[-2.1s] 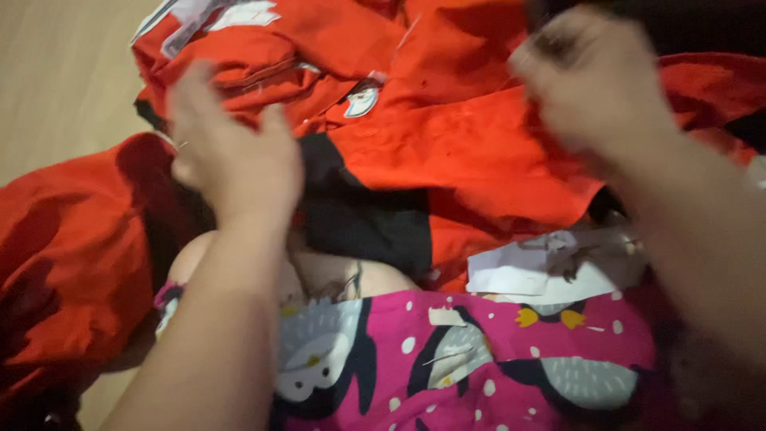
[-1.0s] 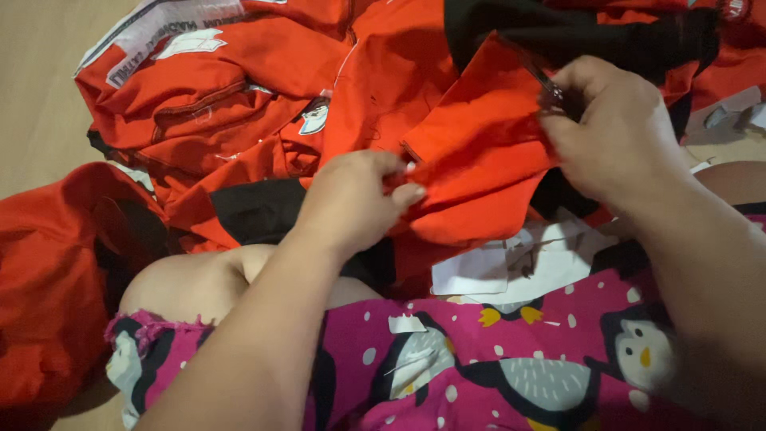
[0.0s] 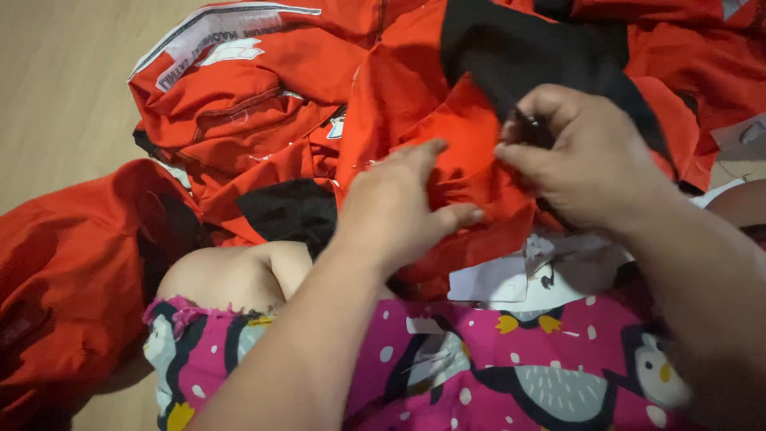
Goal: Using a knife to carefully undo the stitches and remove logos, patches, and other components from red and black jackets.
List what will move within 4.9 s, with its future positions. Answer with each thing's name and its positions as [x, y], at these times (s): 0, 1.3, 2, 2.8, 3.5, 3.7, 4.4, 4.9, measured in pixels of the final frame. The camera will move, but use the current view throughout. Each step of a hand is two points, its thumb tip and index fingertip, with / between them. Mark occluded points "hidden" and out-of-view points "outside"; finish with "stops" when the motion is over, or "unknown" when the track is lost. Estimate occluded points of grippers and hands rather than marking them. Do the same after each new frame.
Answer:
red and black jacket: [479, 156] [470, 168] [469, 170] [456, 160] [452, 172] [448, 167] [453, 189] [440, 173]
black thread snips: [529, 126] [547, 114] [546, 98] [516, 120] [526, 121] [520, 125] [512, 120] [462, 90]
left hand: [479, 212]/[438, 146] [409, 169]/[408, 162] [416, 193]/[448, 146] [436, 177]/[433, 167] [402, 120]/[406, 138] [407, 135]/[418, 103] [445, 166]/[453, 168] [414, 158]/[412, 169]
right hand: [499, 150]/[508, 145] [509, 124]/[531, 131] [497, 140]/[519, 129] [508, 157]/[476, 143] [515, 150]/[503, 132] [496, 174]/[494, 146] [495, 160]/[483, 156] [458, 116]/[437, 92]

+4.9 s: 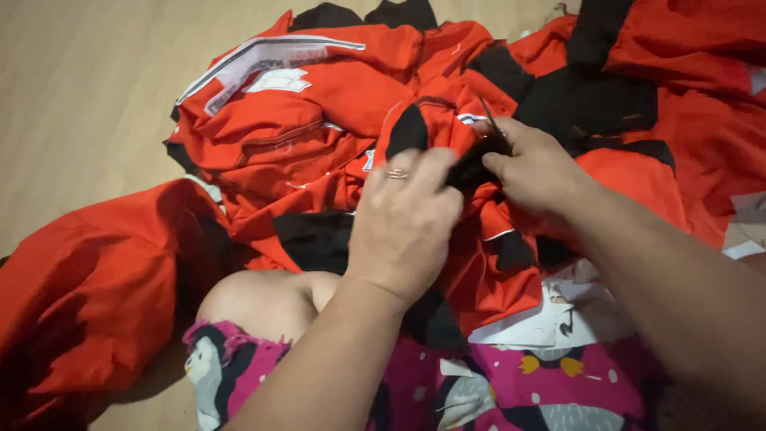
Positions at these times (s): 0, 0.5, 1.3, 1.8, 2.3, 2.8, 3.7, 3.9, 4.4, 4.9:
red and black jacket: [473, 215] [470, 226] [469, 227] [490, 211] [493, 210] [523, 206] [497, 215] [500, 218] [548, 243] [547, 253]
black thread snips: [497, 135] [535, 172] [490, 168] [597, 157] [595, 125] [662, 89] [607, 86] [655, 93] [641, 32] [664, 79]
left hand: [455, 205]/[451, 214] [440, 143]/[447, 147] [437, 79]/[446, 93] [476, 144]/[467, 174] [442, 122]/[420, 137] [493, 66]/[486, 90] [447, 74]/[457, 85] [430, 85]/[436, 113] [560, 158]/[539, 154] [559, 189]/[550, 191]
right hand: [491, 161]/[471, 134] [515, 182]/[518, 156] [489, 170]/[493, 177] [566, 170]/[591, 153] [570, 137]/[582, 120] [604, 101]/[602, 110] [526, 111]/[568, 111] [561, 110]/[612, 113] [535, 65]/[588, 79] [569, 114]/[616, 110]

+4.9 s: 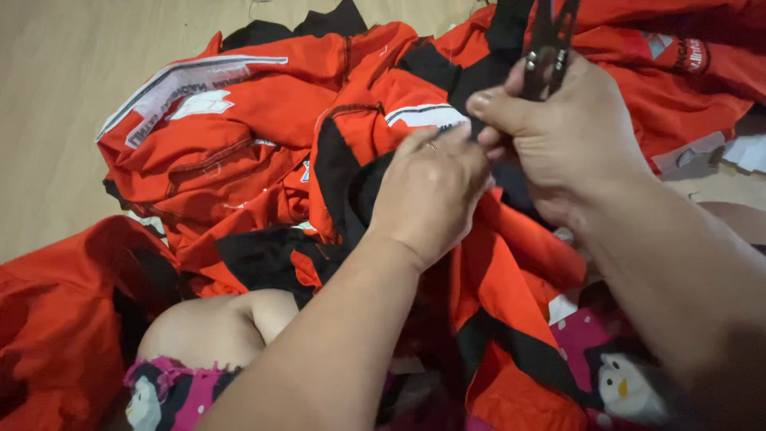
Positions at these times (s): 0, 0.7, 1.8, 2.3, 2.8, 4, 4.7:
red and black jacket: [479, 239] [448, 234] [453, 243] [436, 232] [436, 231] [392, 223] [368, 271]
black thread snips: [546, 57] [425, 145] [487, 146] [500, 97] [505, 74] [457, 121] [376, 160]
left hand: [486, 175]/[478, 178] [372, 117]/[363, 134] [414, 190]/[398, 162] [351, 89]/[369, 114] [384, 123]/[361, 102] [241, 141]/[235, 137] [298, 149]/[318, 189]
right hand: [471, 102]/[509, 92] [432, 149]/[473, 193] [462, 164]/[469, 149] [460, 114]/[472, 118] [465, 85]/[472, 91] [426, 148]/[442, 138] [339, 175]/[339, 169]

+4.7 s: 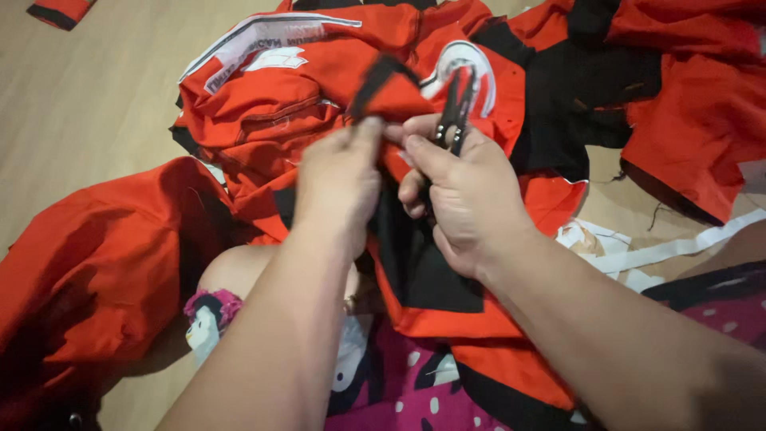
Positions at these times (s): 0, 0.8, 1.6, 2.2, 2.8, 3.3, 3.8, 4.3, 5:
red and black jacket: [425, 239] [407, 210] [420, 218] [426, 213] [434, 215] [425, 211] [413, 227] [411, 228] [418, 217]
black thread snips: [450, 129] [452, 93] [435, 177] [468, 134] [453, 110] [429, 153] [393, 154] [404, 157] [442, 159]
left hand: [374, 110]/[385, 153] [311, 116]/[325, 107] [366, 123]/[370, 149] [391, 143]/[364, 92] [406, 145]/[396, 100] [352, 129]/[351, 138] [356, 130]/[352, 136] [362, 139]/[357, 147] [383, 137]/[398, 165]
right hand: [410, 140]/[410, 134] [422, 119]/[422, 89] [435, 180]/[430, 169] [433, 140]/[440, 129] [429, 122]/[426, 132] [418, 167]/[425, 135] [391, 174]/[406, 153] [400, 164]/[406, 155] [429, 152]/[435, 168]

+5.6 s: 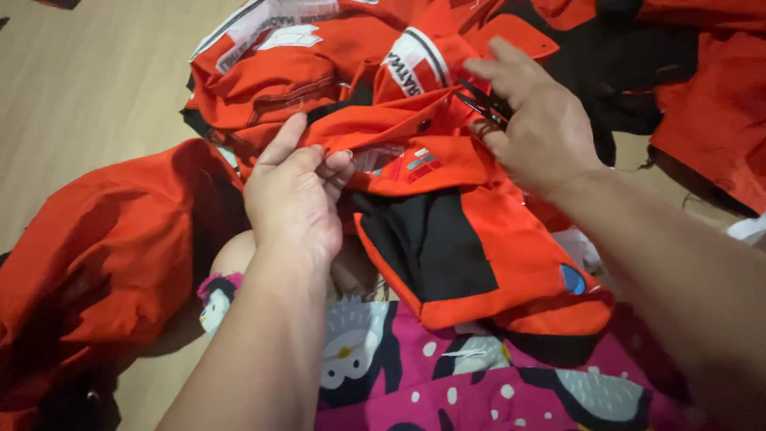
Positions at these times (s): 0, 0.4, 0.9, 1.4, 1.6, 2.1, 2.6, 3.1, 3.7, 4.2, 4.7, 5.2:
red and black jacket: [437, 198] [448, 207] [461, 201] [478, 225] [501, 231] [504, 222] [487, 220] [497, 223] [491, 225] [496, 230] [474, 221] [474, 236]
black thread snips: [491, 110] [494, 172] [496, 129] [565, 155] [563, 148] [557, 128] [628, 97] [512, 119] [510, 102] [533, 138] [491, 151] [441, 186]
left hand: [321, 150]/[301, 118] [435, 111]/[417, 124] [518, 240]/[484, 231] [469, 146]/[432, 99] [486, 194]/[455, 136] [511, 221]/[492, 174] [469, 142]/[438, 134] [478, 190]/[470, 205] [442, 157]/[471, 179] [451, 140]/[460, 152] [389, 145]/[399, 149] [380, 155]/[392, 160]
right hand: [484, 127]/[473, 68] [461, 166]/[462, 168] [481, 136]/[489, 96] [537, 160]/[544, 153] [524, 113]/[527, 108] [520, 144]/[527, 151] [565, 124]/[573, 111] [487, 133]/[512, 161] [477, 128]/[485, 133] [483, 165]/[484, 154] [477, 162]/[460, 146] [428, 155]/[418, 186]

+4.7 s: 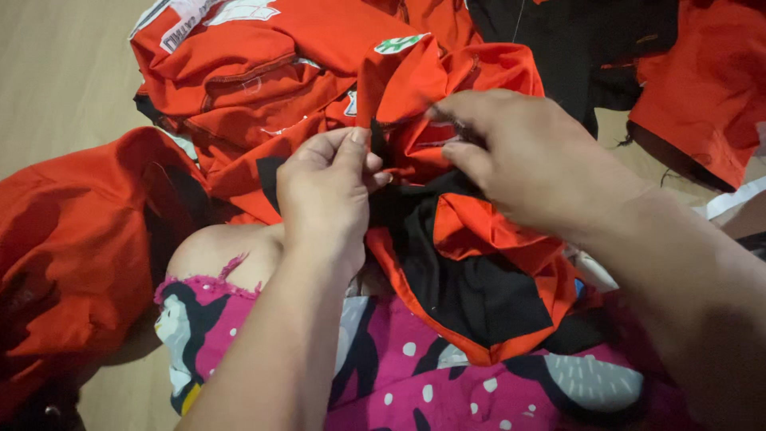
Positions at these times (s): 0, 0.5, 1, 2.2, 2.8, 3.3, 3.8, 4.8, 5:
red and black jacket: [449, 210] [451, 225] [435, 216] [463, 204] [521, 176] [526, 181] [514, 179] [510, 197] [492, 204]
black thread snips: [464, 134] [413, 173] hidden [503, 193] [653, 100] [605, 60] [618, 81] [582, 79] [524, 162]
left hand: [356, 129]/[368, 134] [348, 141]/[361, 146] [317, 139]/[345, 151] [274, 59]/[282, 82] [475, 59]/[466, 83] [522, 42]/[531, 61] [424, 36]/[436, 51] [465, 72]/[476, 103] [450, 84]/[462, 108]
right hand: [450, 146]/[431, 129] [398, 140]/[388, 174] [397, 123]/[424, 159] [488, 210]/[494, 174] [615, 104]/[638, 88] [548, 64]/[585, 104] [594, 106]/[608, 111] [567, 48]/[534, 85] [522, 114]/[484, 142]

